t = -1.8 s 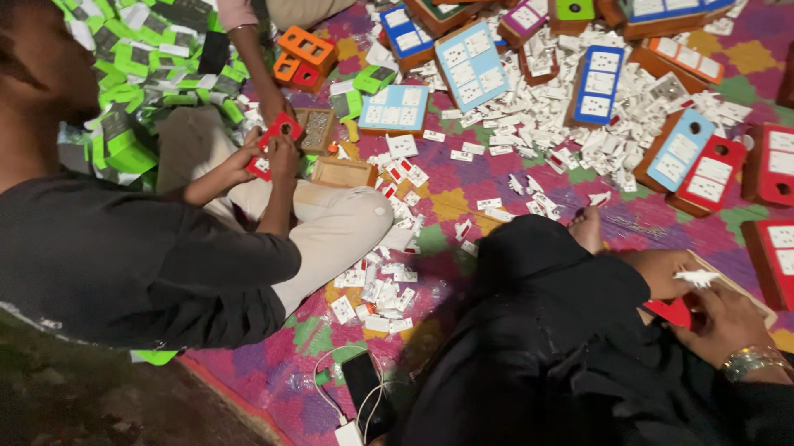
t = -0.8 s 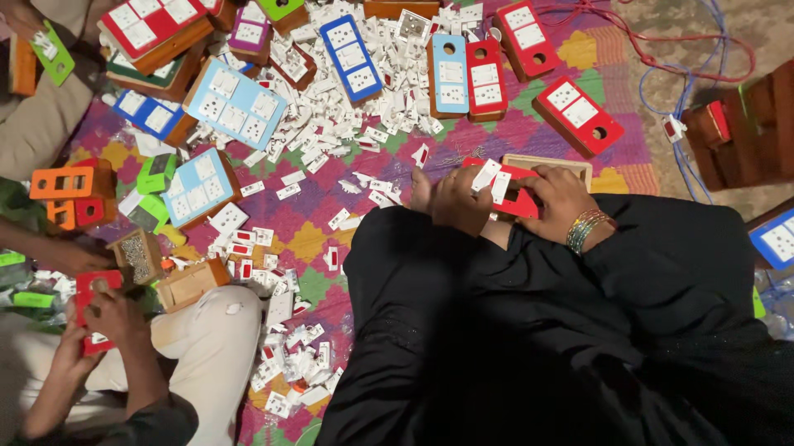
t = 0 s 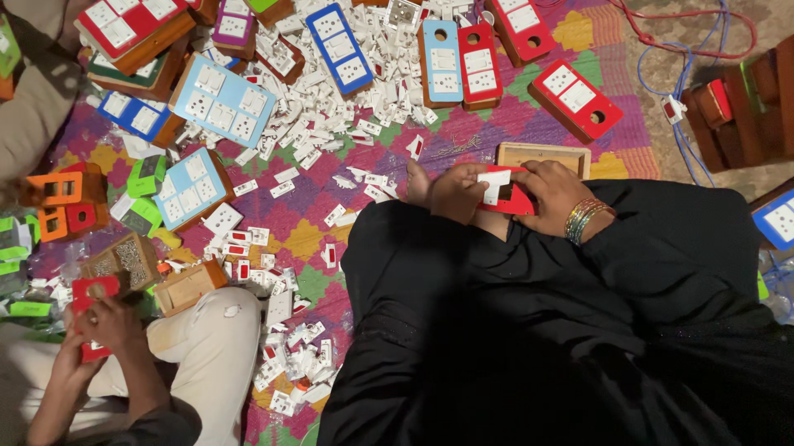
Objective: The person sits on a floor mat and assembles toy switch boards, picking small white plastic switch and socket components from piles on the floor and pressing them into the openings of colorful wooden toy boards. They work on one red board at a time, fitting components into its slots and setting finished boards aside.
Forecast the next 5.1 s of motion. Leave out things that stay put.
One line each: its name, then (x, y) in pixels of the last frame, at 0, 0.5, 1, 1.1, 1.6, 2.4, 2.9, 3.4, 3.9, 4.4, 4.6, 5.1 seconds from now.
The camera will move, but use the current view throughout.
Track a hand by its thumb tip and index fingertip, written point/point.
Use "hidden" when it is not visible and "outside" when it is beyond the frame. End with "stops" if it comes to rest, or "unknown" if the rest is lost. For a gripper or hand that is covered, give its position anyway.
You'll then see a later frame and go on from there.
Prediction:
red switch board faceplate: (504, 192) (501, 192) (500, 195) (500, 196) (500, 204) (499, 187) (500, 188) (544, 135) (536, 140) (530, 150) stops
small white switch piece: (494, 178) (494, 178) (479, 179) (482, 186) (500, 204) (508, 188) (512, 190) (564, 147) (551, 146) (545, 155) stops
small white switch piece: (491, 195) (490, 196) (489, 197) (488, 202) (489, 203) (495, 188) (497, 189) (550, 140) (539, 140) (533, 150) stops
left hand: (486, 184)/(487, 169) (477, 180)/(481, 166) (469, 176)/(474, 165) (472, 179)/(479, 169) (490, 195)/(491, 178) (493, 203)/(496, 157) (499, 204)/(495, 166) (459, 167)/(450, 151) (451, 162)/(451, 159) (463, 147)/(461, 155) (463, 144)/(461, 151) (465, 135)/(464, 139)
right hand: (519, 218)/(515, 176) (519, 222)/(515, 180) (516, 225)/(507, 172) (517, 226)/(507, 170) (516, 230)/(501, 173) (517, 214)/(512, 167) (519, 211)/(510, 168) (555, 175)/(565, 124) (543, 178)/(555, 127) (539, 186)/(544, 136) stops

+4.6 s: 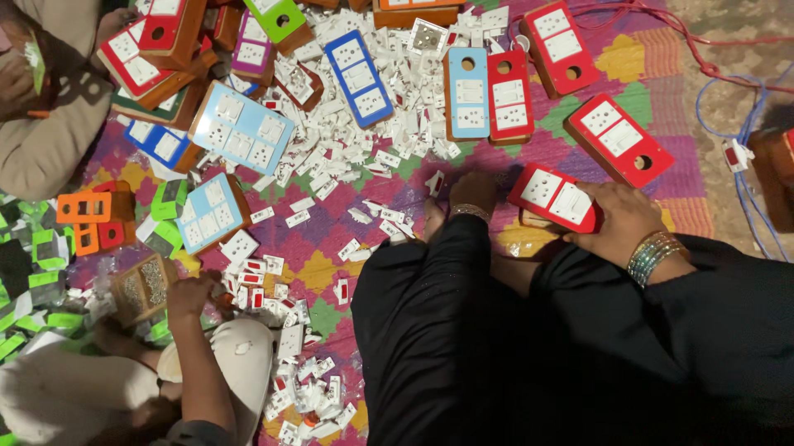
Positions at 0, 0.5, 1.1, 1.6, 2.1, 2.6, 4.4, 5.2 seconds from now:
red switch board faceplate: (562, 201) (564, 198) (566, 196) (578, 189) (573, 192) stops
small white switch piece: (579, 207) (578, 205) (579, 203) (593, 195) (589, 200) stops
small white switch piece: (566, 201) (564, 197) (566, 194) (581, 190) (576, 193) stops
left hand: (488, 177)/(485, 183) (490, 169)/(489, 172) (541, 189)/(542, 182) (570, 186)/(568, 182) (558, 191)/(555, 192) (558, 195)/(552, 197) (461, 187)/(459, 185) (495, 163)/(490, 162)
right hand: (569, 241)/(579, 186) (569, 237)/(581, 184) (568, 233)/(585, 183) (582, 228)/(598, 181) (575, 231)/(584, 186) stops

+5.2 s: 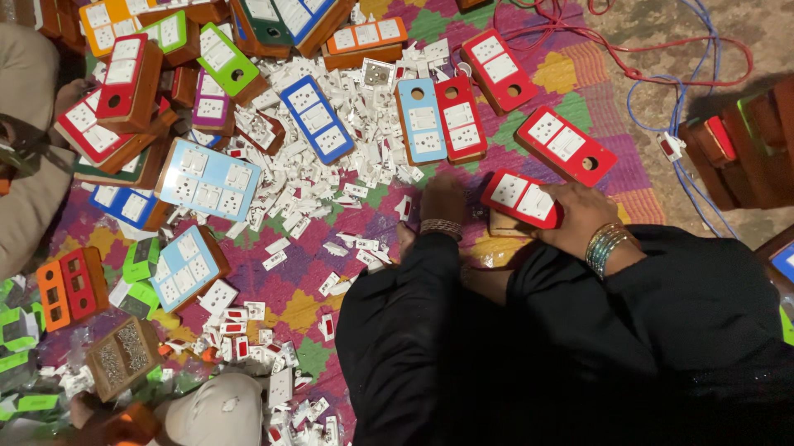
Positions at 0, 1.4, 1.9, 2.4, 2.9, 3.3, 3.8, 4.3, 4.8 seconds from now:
red switch board faceplate: (528, 202) (510, 226) (510, 227) (510, 227) (518, 222) (518, 218) (514, 221) (514, 223) (508, 235)
small white switch piece: (542, 207) hidden hidden hidden (525, 224) (526, 219) (524, 224) (523, 226) (518, 234)
small white switch piece: (530, 201) hidden hidden hidden (513, 222) (516, 218) (512, 224) (507, 229) (503, 234)
left hand: (458, 181)/(453, 181) (555, 211)/(551, 206) (559, 212)/(553, 207) (558, 212)/(553, 207) (524, 195)/(520, 197) (510, 196)/(504, 201) (513, 199)/(504, 201) (505, 203)/(499, 206) (506, 216)/(503, 212)
right hand: (537, 236)/(543, 189) (536, 257)/(542, 224) (537, 257)/(542, 228) (534, 256)/(537, 228) (532, 252)/(524, 204) (531, 250)/(527, 194) (527, 253)/(523, 198) (528, 255)/(520, 202) (527, 259)/(511, 210)

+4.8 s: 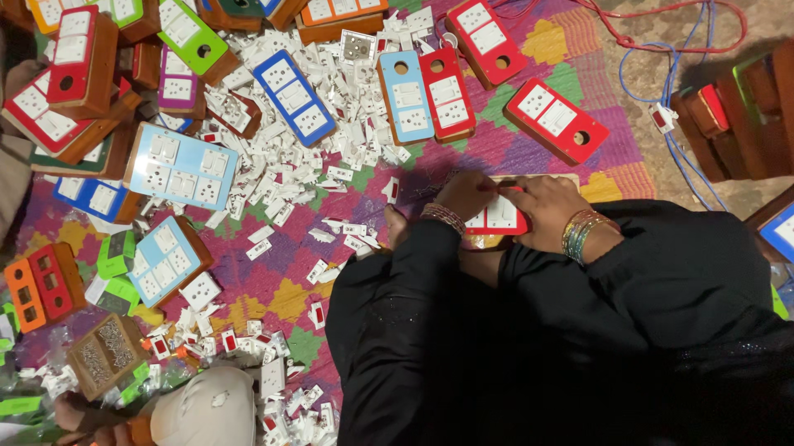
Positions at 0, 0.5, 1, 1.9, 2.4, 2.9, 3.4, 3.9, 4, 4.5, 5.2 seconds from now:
red switch board faceplate: (499, 214) (498, 216) (498, 218) (514, 181) (509, 182) (511, 185) (508, 190) (507, 187) (508, 186) (510, 180) (513, 175)
small white switch piece: (509, 213) (509, 216) (509, 217) (527, 186) (522, 186) (523, 190) (519, 193) (520, 191) (521, 190) (523, 183) (527, 179)
small white switch piece: (494, 214) (494, 217) (495, 218) (514, 179) (509, 181) (512, 179) hidden hidden hidden hidden (516, 169)
left hand: (496, 195)/(493, 191) (492, 200)/(490, 194) (491, 202)/(489, 194) (427, 191)/(423, 192) (445, 186)/(437, 184) (501, 192)/(502, 191) (512, 201)/(511, 205) (515, 193)/(506, 192) stops
right hand: (519, 239)/(502, 189) (518, 240)/(500, 192) (519, 240)/(498, 193) (525, 220)/(529, 160) (517, 219)/(523, 162) (523, 223)/(521, 173) (523, 226)/(519, 177) (522, 222)/(522, 175) (522, 222)/(522, 175) (524, 215)/(525, 169) (527, 208)/(529, 167)

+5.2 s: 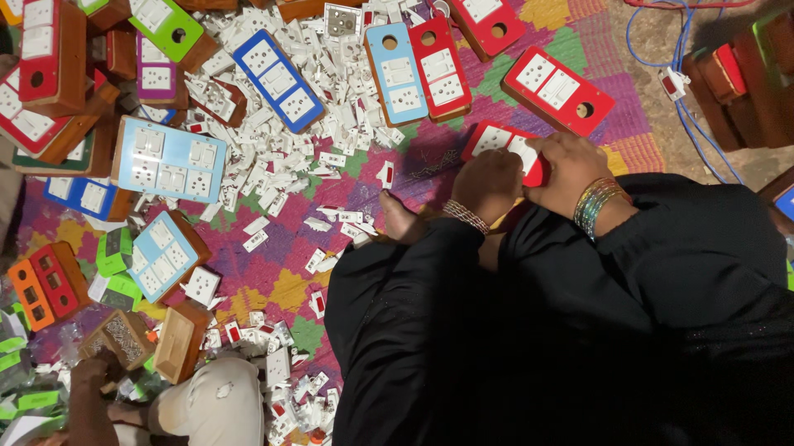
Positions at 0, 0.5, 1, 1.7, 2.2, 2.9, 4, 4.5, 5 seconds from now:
red switch board faceplate: (512, 154) (514, 153) (514, 151) (519, 144) (518, 145) (511, 154) (501, 168) (498, 181) (497, 184)
small white switch piece: (527, 157) (528, 157) (529, 153) (534, 146) (532, 151) (525, 157) (513, 169) (509, 182) (509, 186)
small white switch piece: (515, 147) (515, 147) (518, 144) (521, 139) (519, 144) (511, 151) (500, 166) hidden hidden
left hand: (518, 170)/(510, 172) (515, 168)/(509, 167) (519, 174)/(516, 170) (521, 176)/(519, 166) (462, 156)/(463, 149) (433, 166)/(429, 168) (477, 154)/(480, 145) (505, 162)/(506, 161) (505, 166)/(505, 166)
right hand: (528, 189)/(529, 145) (527, 192)/(531, 142) (527, 186)/(532, 141) (528, 184)/(538, 134) (527, 184)/(539, 133) (523, 189)/(527, 140) (518, 205)/(515, 133) (519, 209)/(506, 140) (521, 211)/(505, 142)

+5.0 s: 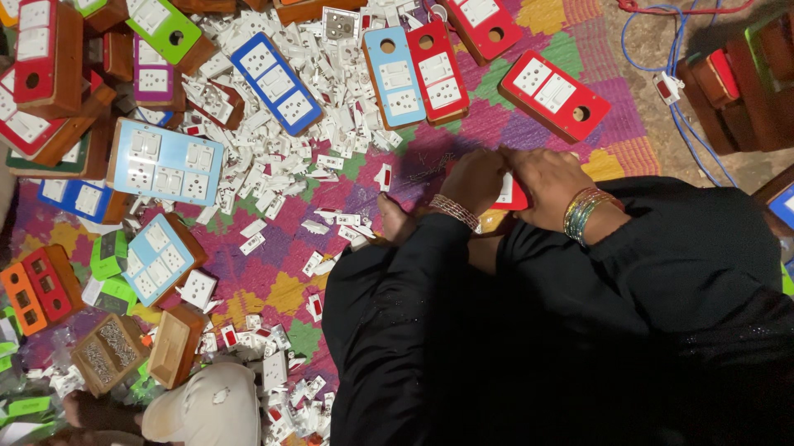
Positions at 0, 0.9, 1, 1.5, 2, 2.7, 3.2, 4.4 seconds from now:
red switch board faceplate: (495, 187) (492, 197) (492, 198) (491, 199) (490, 205) (490, 201) (494, 177) (499, 160)
small white switch piece: (506, 188) (500, 198) (502, 198) (501, 199) (499, 204) (499, 200) (506, 178) (511, 166)
small white switch piece: hidden (487, 201) (487, 202) (486, 202) (484, 206) (484, 202) (491, 177) (498, 159)
left hand: (503, 168)/(502, 169) (498, 179)/(491, 172) (496, 178)/(491, 172) (498, 178)/(492, 170) (496, 179)/(488, 171) (497, 180)/(489, 168) (485, 154)/(475, 147) (448, 136)/(453, 130)
right hand: (519, 214)/(503, 145) (517, 217)/(491, 164) (518, 217)/(490, 164) (515, 219)/(488, 165) (517, 221)/(493, 175) (514, 219)/(491, 164) (516, 208)/(509, 152) (508, 204)/(495, 172)

